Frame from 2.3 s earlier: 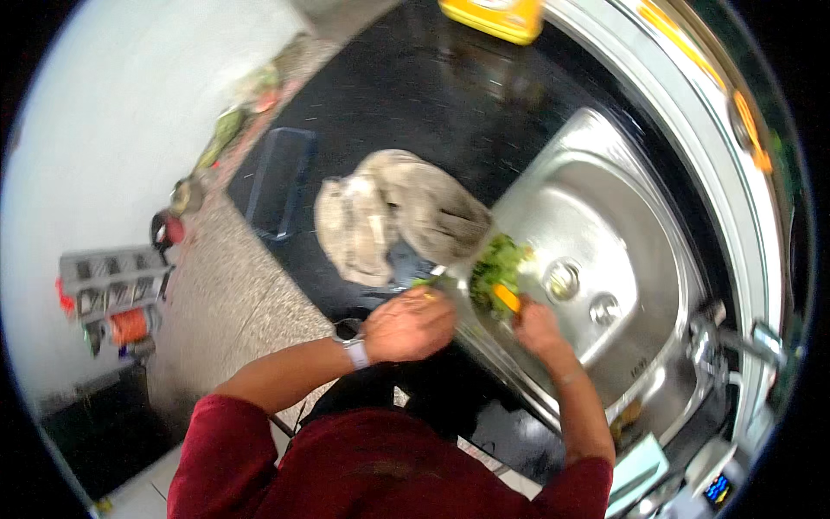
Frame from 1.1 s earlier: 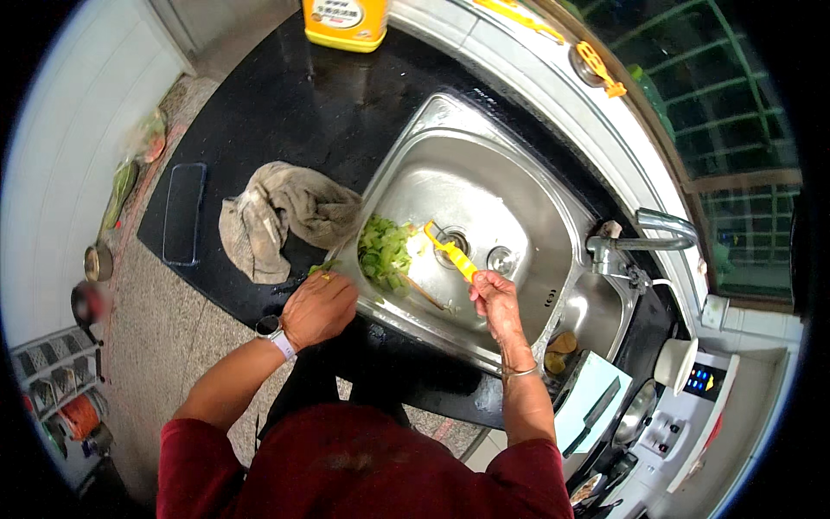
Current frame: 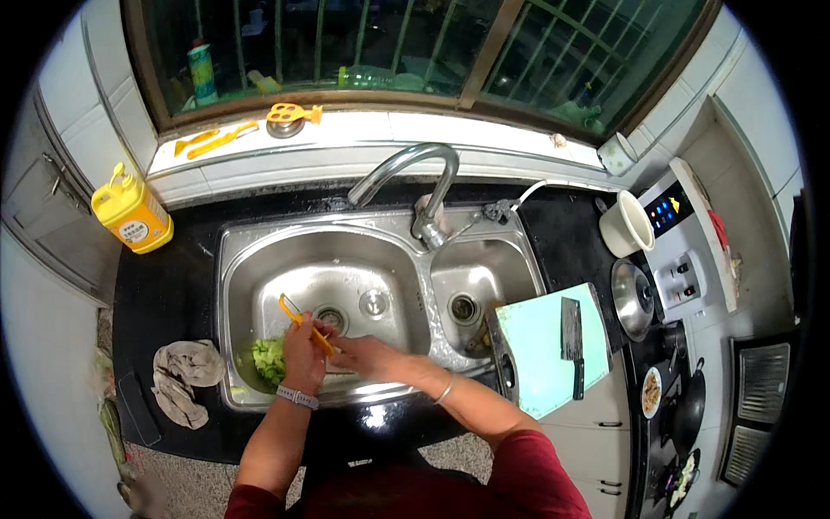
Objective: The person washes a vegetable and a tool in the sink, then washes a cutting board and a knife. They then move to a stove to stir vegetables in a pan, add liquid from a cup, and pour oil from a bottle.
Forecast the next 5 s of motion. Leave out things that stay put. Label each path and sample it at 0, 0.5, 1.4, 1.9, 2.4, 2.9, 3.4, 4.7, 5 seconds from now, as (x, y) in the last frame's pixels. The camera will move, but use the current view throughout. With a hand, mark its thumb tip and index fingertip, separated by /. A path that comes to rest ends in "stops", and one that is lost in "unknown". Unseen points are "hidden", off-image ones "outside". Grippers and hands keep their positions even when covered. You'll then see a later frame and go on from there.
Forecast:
yellow vegetable peeler: (310, 330) (335, 314) (331, 263) (352, 239) (333, 232) (345, 254) (336, 205) (370, 129) (371, 133)
chrome faucet lever: (454, 234) (451, 235) (436, 239) (436, 239) (436, 239) (436, 239) (436, 239) (452, 240) (455, 239)
left hand: (303, 315)/(312, 315) (323, 295)/(330, 296) (327, 261)/(334, 255) (332, 208)/(347, 211) (321, 203)/(332, 206) (347, 253)/(355, 251) (349, 217)/(350, 225) (369, 128)/(365, 139) (301, 222)/(300, 232)
right hand: (344, 350)/(336, 333) (455, 234)/(462, 228) (343, 251)/(349, 255) (365, 256)/(364, 269) (345, 246)/(349, 267) (364, 280)/(361, 285) (379, 282)/(380, 289) (467, 239)/(467, 245) (469, 233)/(468, 238)

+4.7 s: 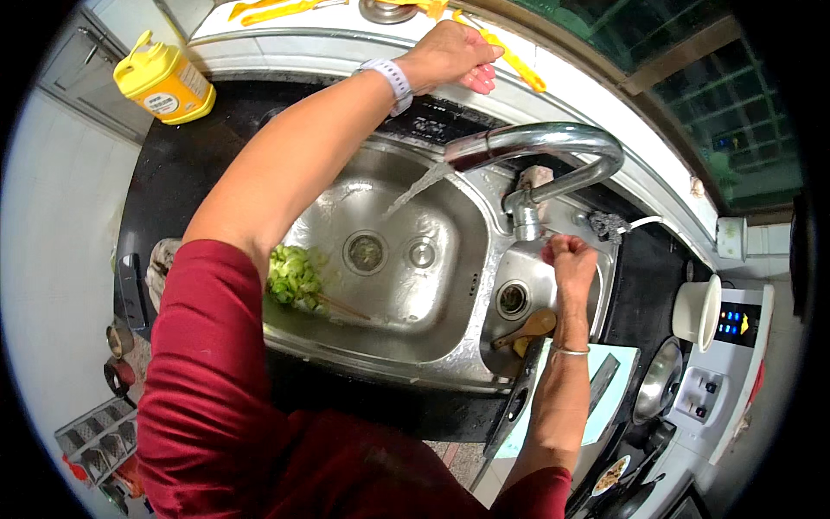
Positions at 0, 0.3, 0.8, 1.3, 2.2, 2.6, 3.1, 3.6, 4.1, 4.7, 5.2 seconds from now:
wooden chopstick: (345, 310) (345, 310) (345, 310) (336, 303) (302, 301) (332, 292) (360, 299) (390, 305) (406, 310) (473, 372) (426, 314)
left hand: (504, 52)/(492, 64) (368, 136)/(363, 147) (320, 271)/(330, 262) (280, 275)/(288, 263) (234, 315)/(237, 301) (277, 336)/(277, 324) (316, 284)/(323, 268) (314, 277)/(326, 261) (301, 283)/(301, 275) (403, 307)/(402, 320) (387, 283)/(379, 287)
right hand: (557, 237)/(553, 242) (562, 230)/(558, 234) (491, 278)/(485, 275) (365, 312)/(368, 304) (380, 315)/(376, 312) (403, 320)/(397, 316) (419, 334)/(415, 330) (432, 353)/(427, 346) (430, 353)/(423, 344) (394, 350)/(397, 335) (451, 436)/(448, 426)

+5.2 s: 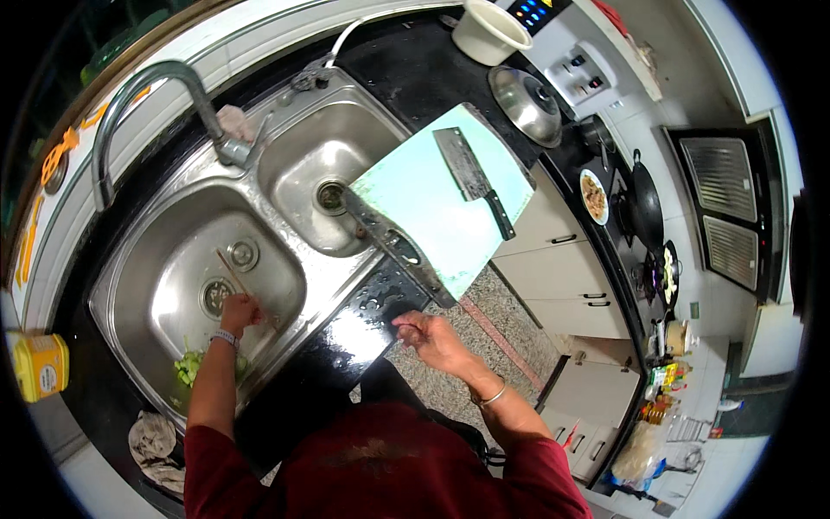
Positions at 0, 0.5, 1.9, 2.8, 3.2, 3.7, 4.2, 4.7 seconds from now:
wooden chopstick: (243, 285) (247, 268) stops
mint green cutting board: (441, 204) (445, 200) (410, 184) (408, 190) (405, 190) (400, 194) stops
black-handled cleaver: (471, 176) (470, 177) (513, 150) (511, 162) (513, 166) (510, 172) (508, 173) (500, 183)
curved chrome faucet spout: (145, 78) (145, 78) (145, 78) (217, 63) (235, 50) stops
left hand: (257, 299)/(257, 308) (267, 277)/(269, 279) (288, 187)/(286, 182) (273, 148)/(273, 164) (322, 122)/(295, 114) (263, 134)/(261, 128) (303, 166)/(291, 155) (342, 192)/(311, 172)
right hand: (403, 330)/(394, 326) (493, 235)/(504, 218) (517, 205)/(525, 200) (512, 218)/(520, 213) (508, 227)/(518, 221) (505, 231)/(516, 228) (505, 230)/(517, 230) (497, 239)/(508, 237)

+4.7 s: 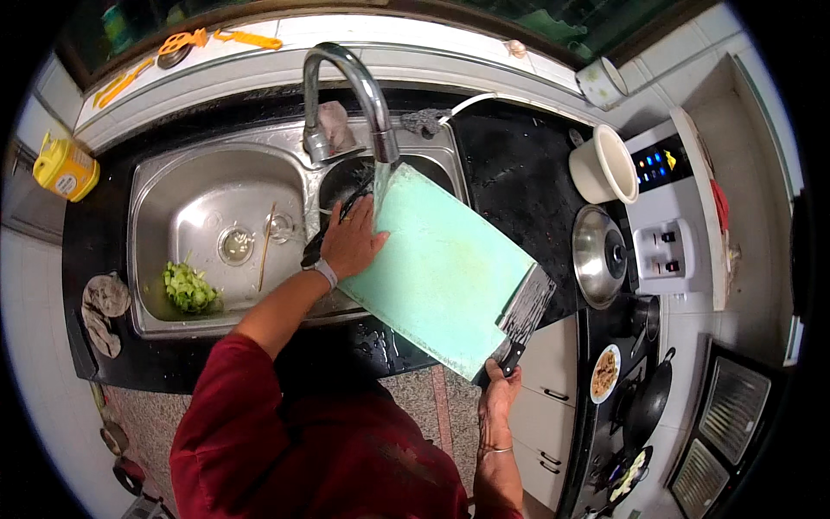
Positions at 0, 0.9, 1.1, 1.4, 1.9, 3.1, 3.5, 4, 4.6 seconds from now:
mint green cutting board: (431, 270) (429, 272) (407, 270) (413, 272) (431, 251) (440, 248) (443, 247) (441, 250) (435, 247)
black-handled cleaver: (523, 315) (571, 318) (558, 314) (553, 321) (555, 328) (482, 271) (424, 247) (423, 231) (423, 231)
left hand: (386, 236)/(372, 202) (514, 265)/(510, 235) (474, 227)/(455, 195) (396, 218)/(368, 185) (417, 324)/(431, 278) (353, 244)/(344, 214) (348, 250)/(341, 217) (341, 255)/(337, 218) (336, 253)/(336, 221)
right hand: (490, 361)/(501, 365) (519, 359)/(527, 365) (509, 352)/(519, 362) (506, 345)/(513, 348) (516, 337)/(524, 330) (483, 336)/(489, 334) (452, 306)/(470, 293) (378, 183)/(368, 182) (410, 225)/(424, 208)

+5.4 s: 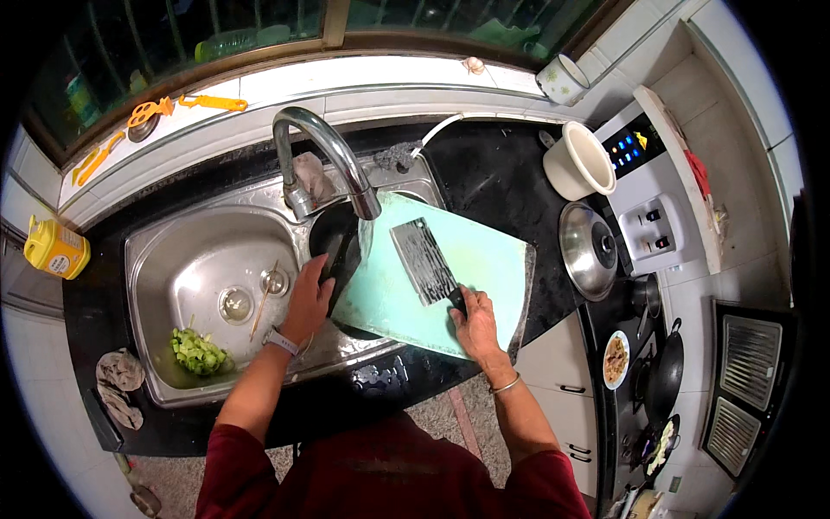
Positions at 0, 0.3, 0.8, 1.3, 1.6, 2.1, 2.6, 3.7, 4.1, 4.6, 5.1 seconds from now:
mint green cutting board: (428, 275) (623, 368) stops
chrome faucet lever: (323, 205) (316, 195) (306, 183) hidden hidden hidden hidden hidden hidden hidden hidden
metal spatula with black handle: hidden hidden hidden (653, 452) (653, 452) (653, 452) (653, 452) (668, 482) (665, 459) (669, 469) (653, 461)
left hand: (331, 284)/(326, 258) (333, 219)/(334, 215) (310, 182)/(312, 175) (360, 297)/(366, 294) (516, 424)/(512, 411) (540, 422)/(545, 410) (586, 438)/(588, 430) (635, 462)/(630, 461) stops
right hand: (457, 313)/(463, 288) (460, 309)/(468, 285) (482, 380)/(470, 365) (544, 483)/(540, 471) (537, 501)/(535, 496) (588, 503)/(589, 499) (636, 477)/(645, 466) (677, 481)/(675, 483) (673, 468)/(671, 466) (666, 488)/(669, 484) (646, 474)/(650, 471)

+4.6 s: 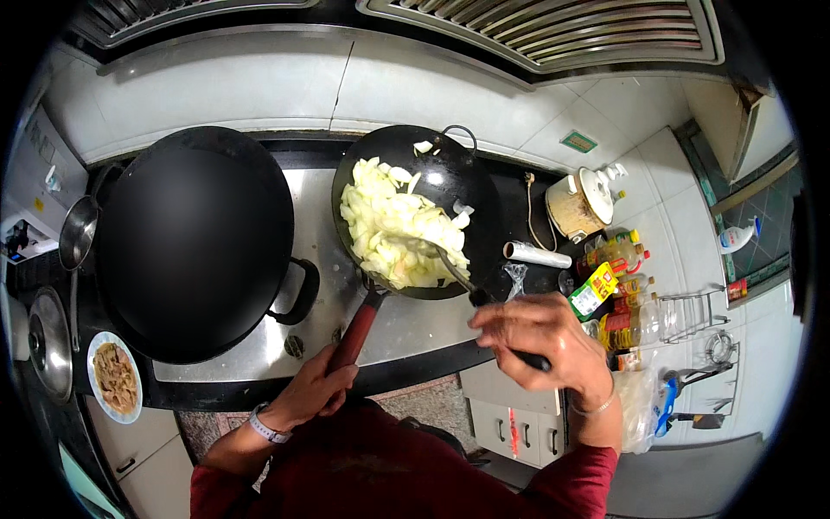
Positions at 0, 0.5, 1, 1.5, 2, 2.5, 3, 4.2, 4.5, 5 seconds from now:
metal spatula with black handle: (459, 279) (421, 272) (528, 232) (441, 223) (430, 220) (458, 236) (474, 227) (465, 201) (466, 170) (427, 270)
chopped pale vegetables: (401, 223) (404, 218) (408, 216) (413, 205) (419, 205) (418, 210) (414, 206) (396, 220) (404, 226) (400, 237)
left hand: (356, 371)/(351, 370) (357, 371)/(351, 372) (356, 371)/(353, 368) (354, 370)/(350, 370) (354, 371)/(350, 367) (356, 368)/(352, 368) (360, 366)/(353, 369) (338, 363)/(338, 358) (344, 364)/(345, 357) (344, 361)/(346, 351)
right hand: (503, 346)/(493, 339) (427, 329)/(423, 318) (557, 206)/(553, 212) (525, 210)/(511, 213) (496, 219)/(481, 221) (514, 235)/(501, 236) (509, 200)/(502, 208) (500, 228)/(495, 225) (492, 187)/(488, 188) (468, 355)/(477, 351)

